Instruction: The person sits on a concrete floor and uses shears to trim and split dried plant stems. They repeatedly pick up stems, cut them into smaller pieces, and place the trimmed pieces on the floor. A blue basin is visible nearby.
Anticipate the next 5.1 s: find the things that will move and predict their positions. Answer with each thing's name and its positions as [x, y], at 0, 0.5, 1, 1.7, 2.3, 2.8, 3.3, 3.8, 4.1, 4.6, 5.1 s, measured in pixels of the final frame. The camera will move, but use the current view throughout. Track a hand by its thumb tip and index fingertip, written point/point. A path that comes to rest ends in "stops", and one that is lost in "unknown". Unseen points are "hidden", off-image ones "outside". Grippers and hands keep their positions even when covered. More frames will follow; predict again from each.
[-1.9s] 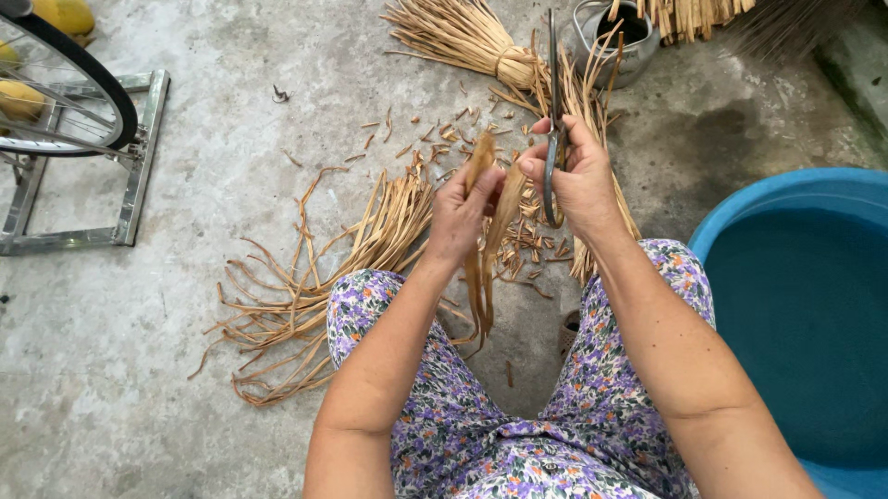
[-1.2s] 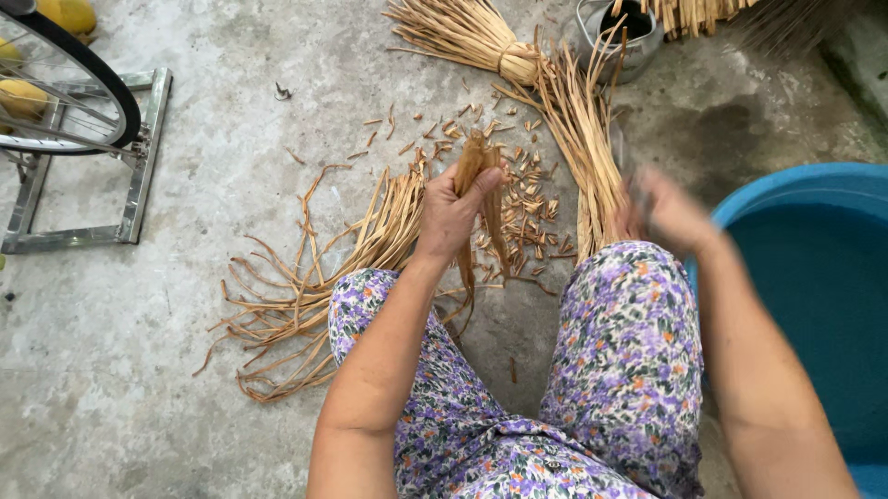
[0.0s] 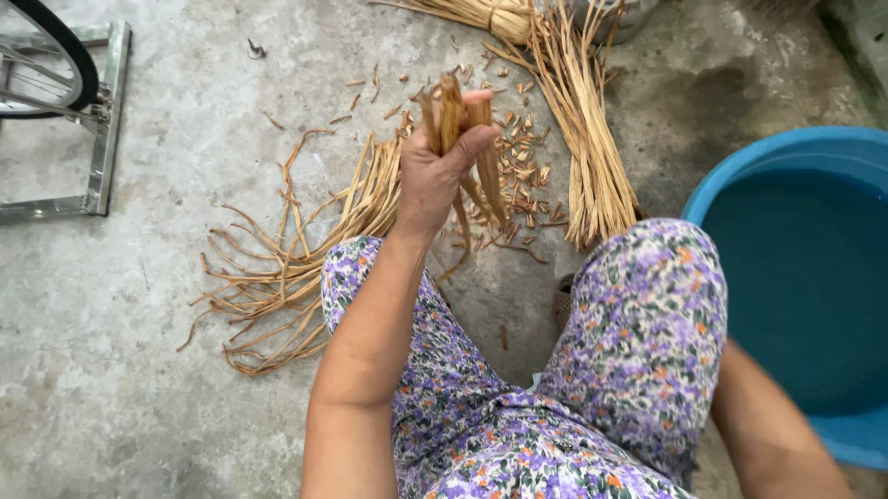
metal shears: [562, 261] [574, 100] [553, 100] [497, 140] [496, 147] [511, 129] [540, 123] [543, 118] [557, 111] [556, 112] [515, 147]
small bunch of dried stems: [461, 150] [462, 157] [492, 158] [447, 159] [450, 163] [454, 164] [474, 173] [490, 173] [489, 168] [482, 169] [451, 171]
left hand: [485, 131]/[484, 106] [484, 137]/[482, 129] [508, 158]/[489, 138] [455, 127]/[453, 119] [457, 126]/[454, 122] [467, 130]/[474, 118] [483, 142]/[494, 119] [522, 168]/[515, 120] [513, 169]/[496, 117] [499, 160]/[501, 151] [455, 128]/[457, 127]
right hand: [612, 266]/[616, 252] [531, 146]/[565, 99] [504, 139]/[538, 101] [473, 199]/[503, 123] [469, 195]/[495, 137] [480, 171]/[490, 127] [493, 152]/[518, 121] [501, 147]/[534, 109] [508, 139]/[534, 104] [503, 143]/[536, 105] [478, 175]/[505, 128]

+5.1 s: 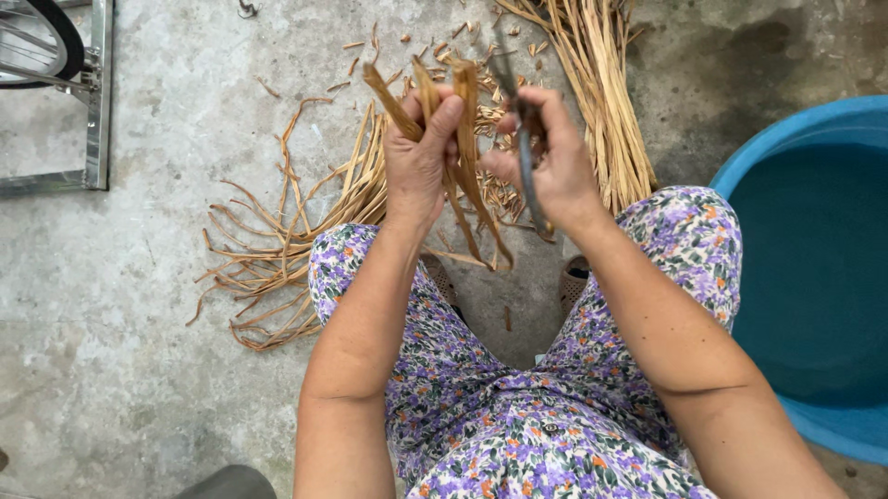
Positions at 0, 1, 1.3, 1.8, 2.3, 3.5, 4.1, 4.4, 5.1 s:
metal shears: [522, 125] [493, 135] [514, 119] [550, 112] [579, 117] [500, 122] [498, 125] [501, 126] [514, 109]
small bunch of dried stems: [451, 152] [447, 151] [449, 152] [494, 157] [480, 152] [459, 156] [455, 154] [461, 158] [506, 182]
left hand: [455, 105]/[457, 104] [452, 102]/[453, 99] [454, 106]/[467, 100] [506, 131]/[506, 97] [483, 115]/[484, 118] [461, 111]/[466, 93] [456, 109]/[464, 98] [460, 107]/[472, 108] [564, 264]/[563, 221]
right hand: [480, 157]/[511, 103] [465, 172]/[485, 137] [474, 152]/[492, 115] [494, 133]/[527, 98] [521, 117]/[551, 77] [468, 174]/[498, 112] [462, 176]/[493, 116] [472, 161]/[487, 130] [487, 149]/[483, 149]

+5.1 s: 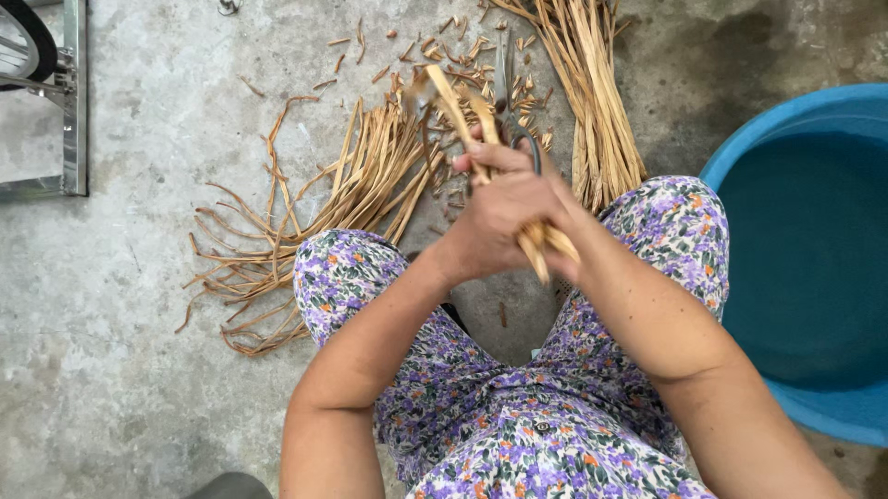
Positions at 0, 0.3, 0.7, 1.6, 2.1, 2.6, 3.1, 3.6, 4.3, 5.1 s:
metal shears: [505, 104] [522, 97] [449, 185] [522, 193] [496, 136] [524, 121] [533, 111] [559, 96] [456, 210] [563, 133]
small bunch of dried stems: [499, 177] [509, 150] [457, 184] [347, 120] [408, 111] [404, 112] [408, 115] [377, 123] [408, 132] [541, 128]
left hand: [560, 258]/[558, 215] [380, 176]/[457, 122] [428, 104]/[462, 110] [318, 21]/[351, 24] [434, 94]/[439, 91] [429, 90]/[439, 96] [432, 109]/[442, 96] [392, 109]/[413, 97] [358, 52]/[404, 66] [257, 34]/[252, 10]
right hand: [479, 145]/[474, 145] [485, 140]/[491, 118] [449, 214]/[453, 179] [491, 207]/[486, 157] [485, 185]/[504, 122] [494, 164]/[517, 116] [506, 142]/[517, 115] [526, 122]/[532, 99] [424, 222]/[424, 187] [558, 117]/[544, 113]

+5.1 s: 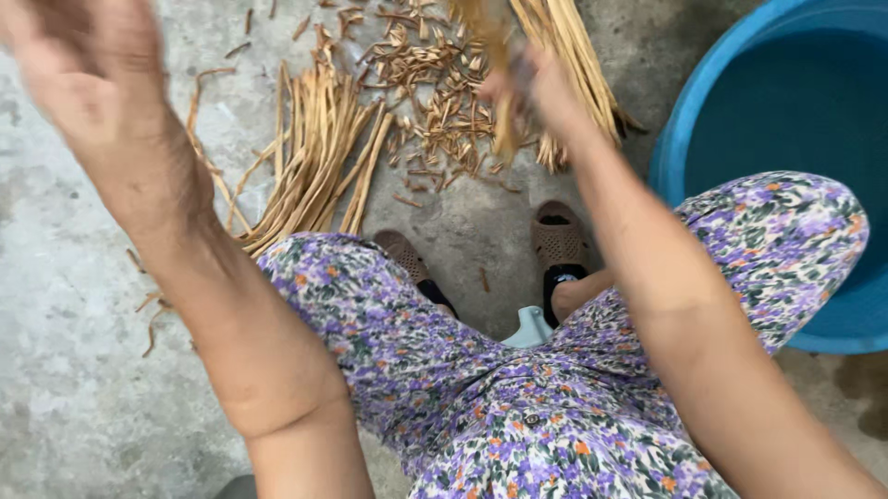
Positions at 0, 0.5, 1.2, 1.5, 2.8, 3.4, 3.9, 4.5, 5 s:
metal shears: [522, 72] [591, 79] [628, 40] [595, 19] [513, 19] outside outside outside [439, 62]
small bunch of dried stems: [497, 69] [562, 85] hidden hidden hidden hidden hidden hidden hidden
small bunch of dried stems: [366, 173] [366, 173] [361, 202] [371, 197] [450, 55] [429, 107] [429, 117] [418, 125] [370, 118]
left hand: [96, 16]/outside [233, 183]/[250, 168] [379, 198]/[366, 179] [389, 185]/[360, 164] [472, 106]/[453, 49] [453, 102]/[454, 65] [455, 111]/[457, 94] [446, 114]/[442, 99] [389, 83]/[378, 78]
right hand: [514, 54]/[498, 51] [578, 78]/[596, 73] [603, 41]/[631, 12] [565, 39]/[585, 9] [444, 54]/outside [450, 58]/outside [468, 44]/outside [461, 46]/outside [417, 141]/[437, 30]

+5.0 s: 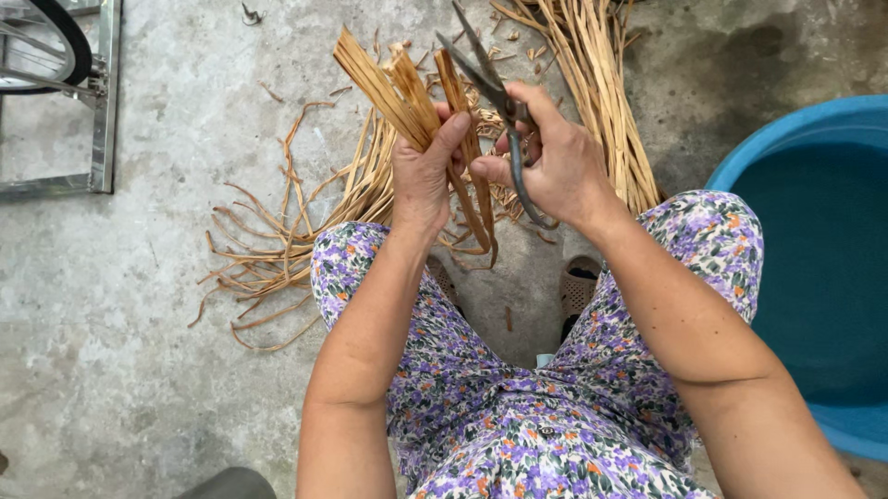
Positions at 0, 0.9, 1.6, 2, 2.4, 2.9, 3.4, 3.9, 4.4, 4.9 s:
metal shears: [505, 111] [495, 126] [513, 106] [531, 94] [543, 85] [546, 85] [486, 128] [481, 124] [528, 131] [509, 146]
small bunch of dried stems: [441, 146] [440, 147] [447, 149] [455, 150] [480, 153] [472, 160] [434, 154] [437, 157] [473, 170] [480, 194]
left hand: [462, 121]/[454, 117] [465, 126]/[457, 123] [465, 126]/[469, 108] [475, 121]/[489, 122] [503, 143]/[510, 136] [488, 139]/[490, 140] [435, 109]/[430, 113] [447, 111]/[443, 120] [470, 105]/[476, 118] [478, 95]/[485, 115]
right hand: [475, 168]/[507, 89] [467, 174]/[497, 135] [479, 135]/[497, 111] [489, 114]/[513, 98] [496, 113]/[521, 85] [499, 108]/[515, 72] [462, 188]/[475, 111] [455, 178]/[479, 103] [482, 129]/[493, 117] [526, 143]/[520, 124]

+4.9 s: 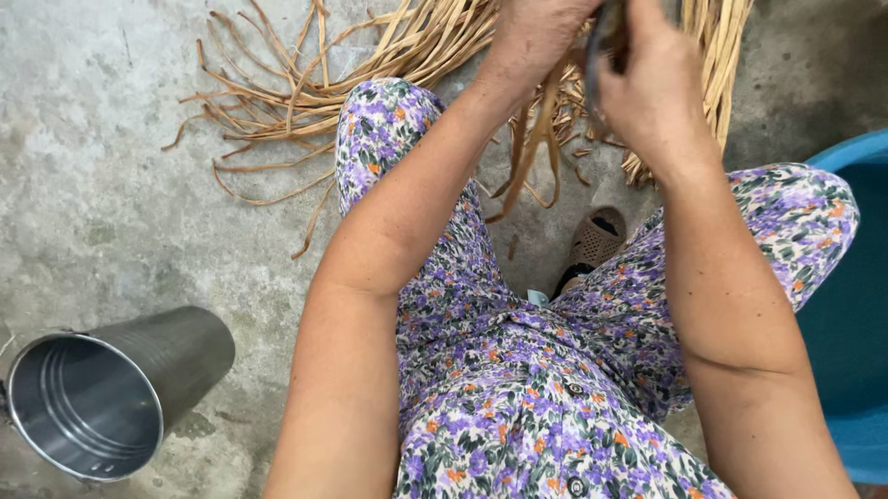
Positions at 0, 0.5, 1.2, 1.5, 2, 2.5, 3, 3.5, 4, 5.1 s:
metal shears: [599, 55] [576, 56] [599, 25] [700, 17] [730, 13] [679, 11] [692, 12] [682, 14] [693, 19] [689, 35]
small bunch of dried stems: [538, 104] [538, 83] [551, 53] [560, 56] [595, 91] [570, 90] [560, 90] [567, 96] [565, 98] [559, 97]
left hand: outside/[584, 3] outside outside [604, 18]/[591, 22] [602, 48]/[622, 28] [604, 39]/[600, 11] [591, 34]/[594, 26] [599, 64]/[602, 34] [594, 49]/[600, 36] [585, 24]/[588, 11]
right hand: [619, 58]/[626, 30] [628, 87]/[612, 87] [600, 78]/[622, 1] [625, 37]/outside [663, 23]/outside [604, 44]/outside [620, 48]/outside [610, 49]/outside [627, 48]/outside [613, 54]/outside

